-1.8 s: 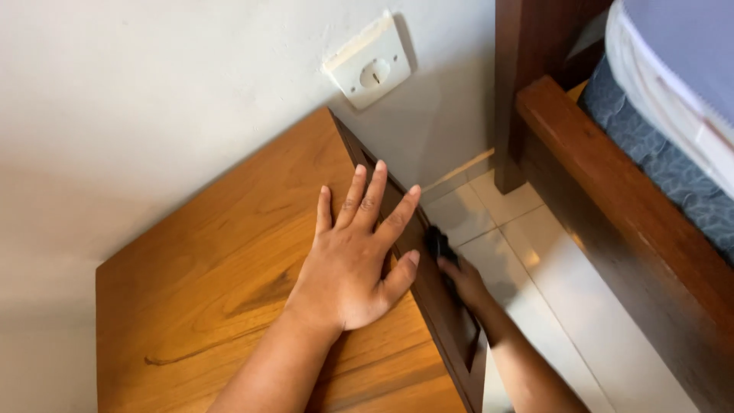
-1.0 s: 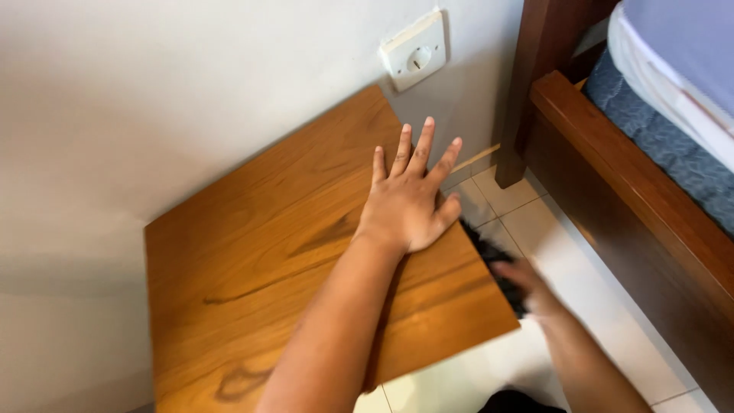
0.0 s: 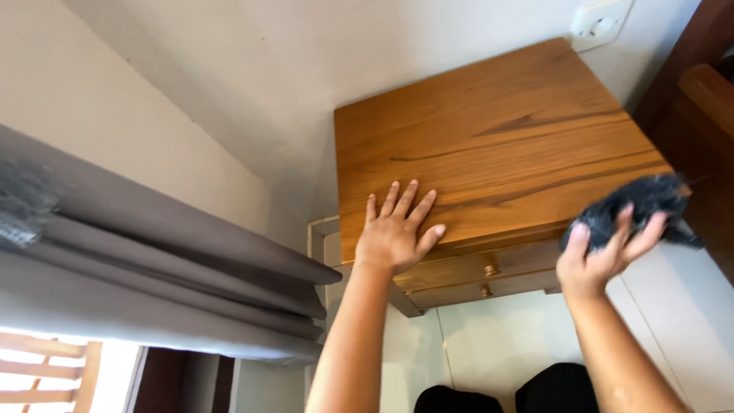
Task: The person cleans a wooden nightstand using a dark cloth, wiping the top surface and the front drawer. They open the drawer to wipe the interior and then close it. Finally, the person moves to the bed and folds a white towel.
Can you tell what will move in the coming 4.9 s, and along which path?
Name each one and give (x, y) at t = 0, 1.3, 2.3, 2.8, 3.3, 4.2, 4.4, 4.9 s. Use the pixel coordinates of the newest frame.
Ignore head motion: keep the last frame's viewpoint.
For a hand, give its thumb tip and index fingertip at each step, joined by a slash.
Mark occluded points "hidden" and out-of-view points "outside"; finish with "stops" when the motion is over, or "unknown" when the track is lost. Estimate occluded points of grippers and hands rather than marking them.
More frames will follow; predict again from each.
dark checked cloth: (631, 211) (589, 217) (546, 217) (515, 217) (309, 288) (357, 221) (360, 178) (357, 168)
left hand: (445, 230)/(431, 190) (515, 230)/(498, 173) (526, 226)/(489, 170) (493, 257)/(472, 210) (319, 320)/(331, 263) (365, 236)/(364, 213) (361, 183)/(361, 171) (355, 175)/(364, 168)
right hand: (577, 238)/(612, 217) (594, 224)/(581, 229) (590, 224)/(574, 216) (512, 255)/(506, 247) (349, 317)/(312, 311) (355, 208)/(340, 177) (358, 208)/(341, 179) (349, 203)/(332, 175)

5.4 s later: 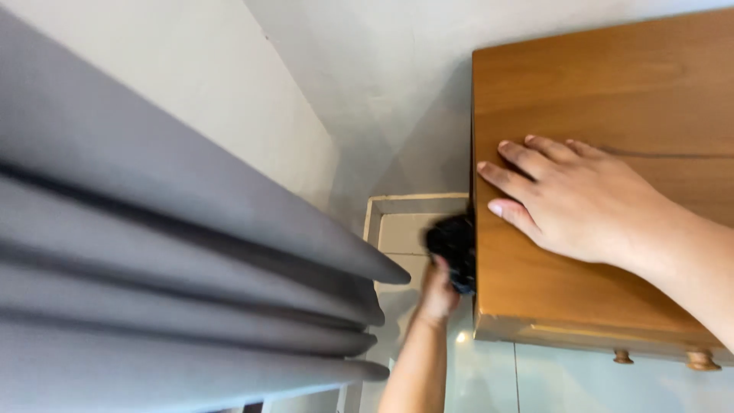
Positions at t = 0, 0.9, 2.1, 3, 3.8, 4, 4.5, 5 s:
dark checked cloth: (454, 247) (552, 335) (503, 352) outside outside outside outside outside
left hand: (436, 256)/(460, 234) outside/(580, 352) (475, 369)/(455, 293) (476, 320)/(440, 278) outside outside outside outside
right hand: (496, 207)/(483, 163) (553, 387)/(557, 394) (524, 371)/(499, 353) outside outside outside outside outside

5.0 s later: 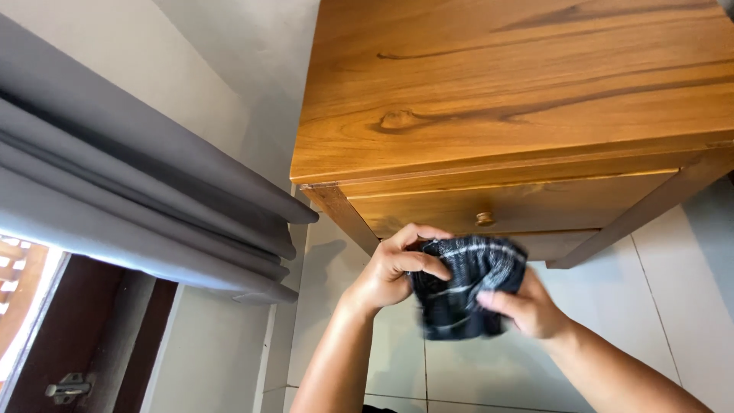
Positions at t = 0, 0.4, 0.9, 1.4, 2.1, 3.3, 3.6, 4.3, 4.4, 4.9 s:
dark checked cloth: (464, 285) (513, 244) (411, 257) (393, 254) (458, 271) (470, 214) (677, 199) (689, 189) outside (632, 233)
wooden drawer with knob: (485, 212) (485, 212) (485, 212) (485, 212) (485, 212) (485, 212) (485, 212) (485, 212) (480, 221) (480, 267)
left hand: (422, 274)/(445, 277) (346, 210)/(291, 190) (363, 226)/(310, 207) (353, 238)/(322, 203) (356, 236)/(312, 205) (358, 233)/(304, 203) (371, 233)/(319, 192) (479, 262)/(491, 230) (481, 259)/(489, 224) (478, 307)/(491, 273)
right hand: (492, 304)/(468, 262) (517, 257)/(535, 263) (413, 279)/(394, 271) (385, 278)/(369, 269) (465, 295)/(450, 278) (458, 226)/(455, 220) (599, 210)/(662, 207) (664, 223)/(727, 186) (708, 216)/outside (680, 278)/(642, 222)

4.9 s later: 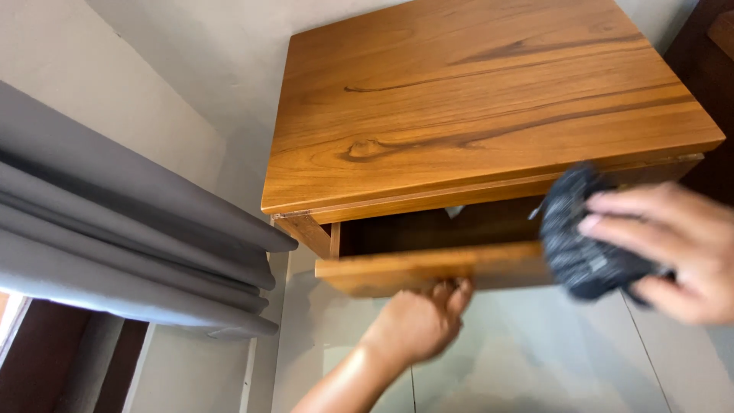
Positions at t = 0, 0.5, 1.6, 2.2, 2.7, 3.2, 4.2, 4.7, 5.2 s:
dark checked cloth: (587, 235) (461, 301) (397, 325) (435, 334) (352, 331) (354, 347) (526, 365) (675, 375) (596, 309)
wooden drawer with knob: (453, 275) (500, 304) (464, 364) (471, 365) (456, 360) (456, 360) (495, 386) (498, 379) (465, 266)
left hand: (456, 316)/(465, 281) (383, 310)/(368, 300) (365, 386)/(355, 363) (367, 383)/(359, 363) (296, 288)/(309, 270) (305, 350)/(327, 285) (378, 339)/(347, 336) (388, 387)/(393, 334) (379, 268)/(341, 228)
right hand: (634, 274)/(593, 224) (498, 322)/(446, 274) (431, 309)/(395, 294) (469, 351)/(437, 340) (385, 356)/(339, 328) (374, 364)/(349, 352) (568, 388)/(506, 360) (707, 402)/(673, 352) (583, 339)/(610, 310)

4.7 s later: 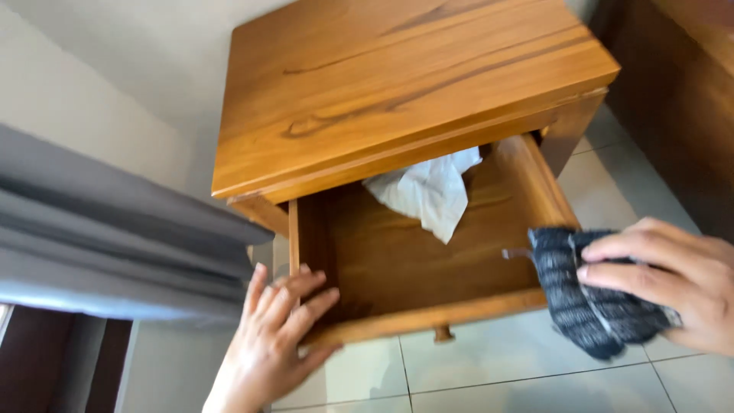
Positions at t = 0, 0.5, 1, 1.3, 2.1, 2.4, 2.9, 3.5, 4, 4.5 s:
dark checked cloth: (591, 293) (524, 244) (427, 273) (414, 263) (462, 276) (449, 324) (425, 267) (386, 340) (364, 278) (380, 301)
wooden drawer with knob: (442, 322) (408, 225) (405, 195) stops
wooden drawer with knob: hidden (415, 245) (415, 245) (420, 234) (436, 319) (447, 348) stops
left hand: (337, 343)/(333, 292) (325, 235)/(274, 199) (326, 206)/(293, 182) (330, 223)/(307, 194) (368, 343)/(371, 327) (363, 374)/(370, 349) (367, 375)/(373, 346) (332, 316)/(335, 284) (282, 306)/(311, 275) (303, 304)/(328, 273)
right hand: (621, 313)/(584, 271) (518, 274)/(534, 242) (443, 281)/(428, 262) (433, 273)/(421, 251) (485, 289)/(446, 259) (464, 326)/(442, 316) (425, 289)/(418, 272) (405, 340)/(377, 335) (358, 289)/(361, 267) (397, 293)/(380, 297)

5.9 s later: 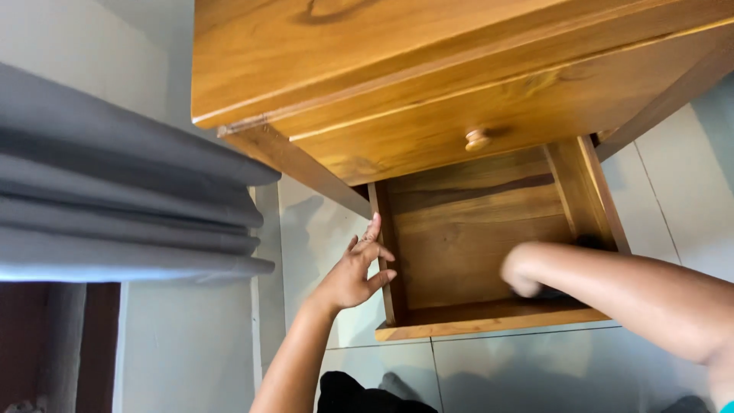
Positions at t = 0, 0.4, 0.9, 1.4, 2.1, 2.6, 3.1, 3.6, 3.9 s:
dark checked cloth: (548, 291) (482, 294) (506, 292) (560, 153) (625, 200) (651, 201) (431, 300) (484, 301) (621, 281)
wooden drawer with knob: (507, 324) (507, 324) (507, 324) (507, 324) (507, 324) (507, 324) (507, 324) (507, 324) (516, 311)
left hand: (391, 276)/(387, 261) (390, 272)/(393, 258) (386, 275)/(393, 266) (387, 275)/(399, 262) (386, 275)/(398, 263) (380, 276)/(397, 254) (383, 273)/(400, 235) (397, 276)/(394, 235) (407, 352)/(430, 283)
right hand: (530, 288)/(532, 289) (496, 293)/(452, 298) (540, 290)/(506, 288) (508, 174)/(496, 162) (634, 225)/(583, 212) (581, 217)/(574, 186) (435, 316)/(417, 298) (496, 341)/(465, 293) (665, 297)/(619, 271)

